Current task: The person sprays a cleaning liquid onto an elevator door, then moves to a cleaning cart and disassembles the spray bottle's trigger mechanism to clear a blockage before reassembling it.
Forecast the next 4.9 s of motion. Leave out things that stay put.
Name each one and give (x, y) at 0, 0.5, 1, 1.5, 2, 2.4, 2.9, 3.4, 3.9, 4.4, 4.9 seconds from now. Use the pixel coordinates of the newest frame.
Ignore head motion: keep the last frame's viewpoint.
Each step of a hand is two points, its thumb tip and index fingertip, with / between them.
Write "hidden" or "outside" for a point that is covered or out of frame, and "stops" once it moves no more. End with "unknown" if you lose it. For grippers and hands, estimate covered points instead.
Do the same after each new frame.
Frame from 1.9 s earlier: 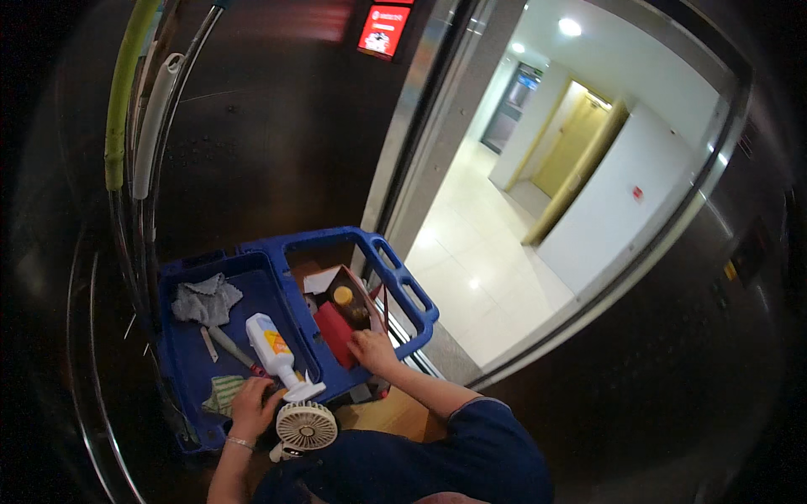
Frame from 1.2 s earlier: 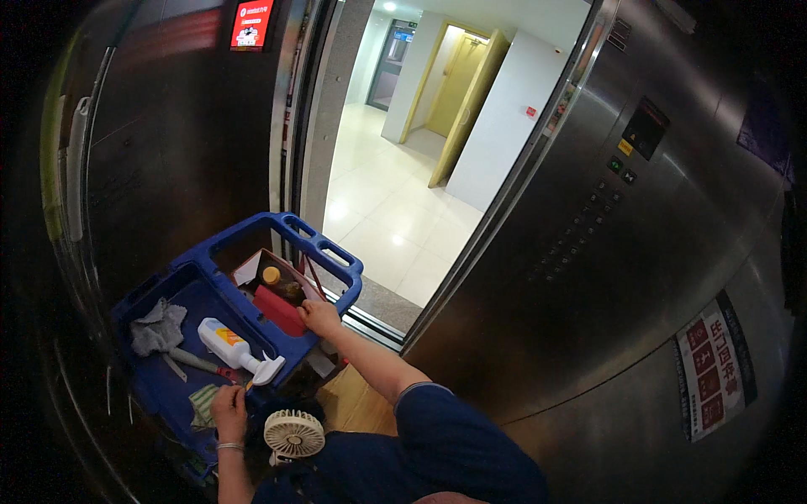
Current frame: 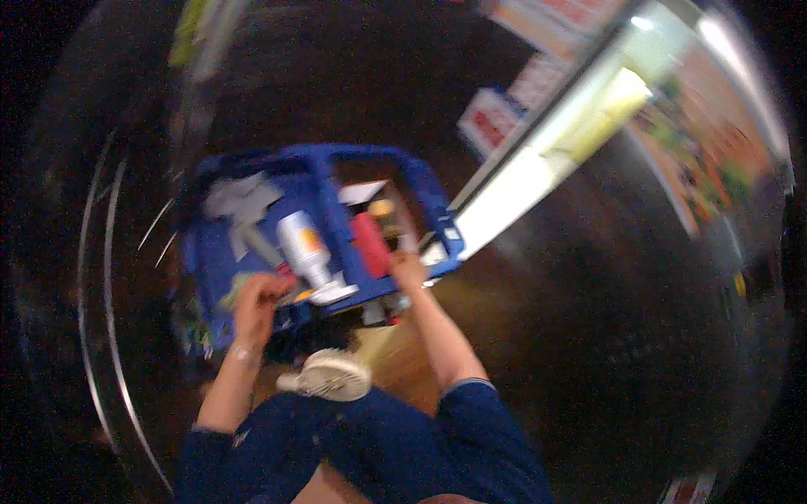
white spray bottle: (309, 255) (309, 255) (309, 255) (303, 252) (288, 216) (274, 229) (292, 220) (319, 225) (332, 223) (331, 228) (329, 231)
left hand: (264, 279)/(277, 284) (256, 279)/(259, 277) (270, 283)/(269, 292) (291, 286)/(304, 255) (294, 224)/(286, 193) (278, 226)/(268, 203) (308, 238)/(286, 207) (333, 247)/(313, 212) (347, 247)/(324, 211) (345, 253)/(323, 210) (338, 260)/(319, 216)
right hand: (391, 256)/(396, 257) (377, 243)/(381, 243) (388, 253)/(391, 253) (390, 252)/(392, 251) (381, 250)/(385, 249) (373, 249)/(377, 251) (336, 245)/(346, 230) (311, 223)/(327, 204) (352, 225)/(354, 179) (338, 222)/(332, 177) (325, 213)/(332, 184)

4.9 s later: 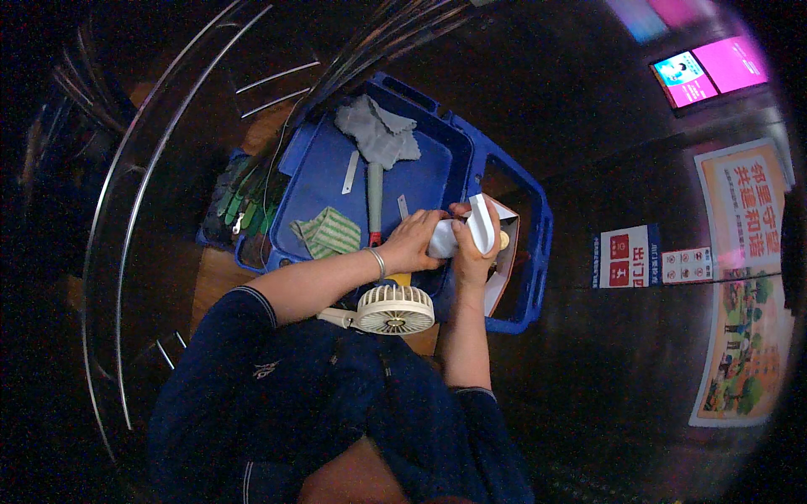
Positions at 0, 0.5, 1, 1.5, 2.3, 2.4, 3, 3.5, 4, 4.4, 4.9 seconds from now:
white spray bottle: (448, 237) (447, 239) (448, 239) (458, 252) (443, 260) (445, 261) (453, 252) (449, 247) (448, 245) (444, 245) (434, 248)
left hand: (434, 261)/(443, 215) (434, 262)/(443, 216) (437, 260)/(446, 217) (446, 277)/(451, 231) (468, 250)/(473, 212) (472, 251)/(480, 218) (489, 246)/(490, 233) (486, 244)/(485, 229) (483, 240)/(484, 226) (485, 238)/(486, 224) (482, 245)/(481, 232)
right hand: (456, 222)/(476, 201) (451, 224)/(463, 208) (447, 229)/(460, 212) (484, 243)/(491, 212) (471, 256)/(475, 230) (470, 254)/(475, 229) (463, 252)/(474, 216) (457, 249)/(469, 218) (456, 244)/(467, 215) (460, 247)/(471, 220) (460, 249)/(467, 221)

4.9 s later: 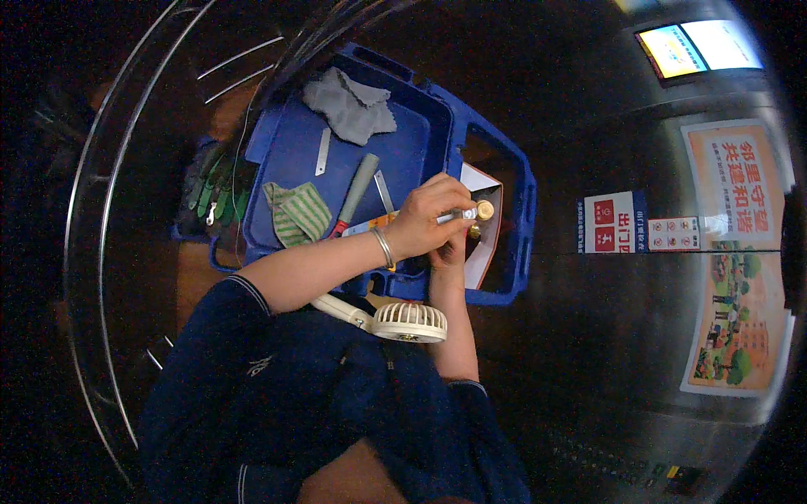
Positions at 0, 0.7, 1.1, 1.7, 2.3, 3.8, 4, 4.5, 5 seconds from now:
white spray bottle: (416, 224) (413, 230) (433, 216) (427, 218) (426, 222) (468, 213) (448, 193) (416, 140) (435, 170)
left hand: (470, 220)/(468, 207) (470, 227)/(470, 215) (458, 198)/(467, 185) (419, 129)/(426, 124) (415, 127)/(420, 128) (431, 242)/(452, 203) (424, 222)/(439, 184) (408, 176)/(405, 130) (399, 169)/(406, 135)
right hand: (444, 225)/(449, 193) (440, 231)/(444, 200) (435, 215)/(454, 196) (433, 201)/(443, 187) (430, 200)/(439, 193) (503, 188)/(508, 178) (453, 180)/(478, 152) (415, 210)/(429, 191) (413, 213)/(420, 206)

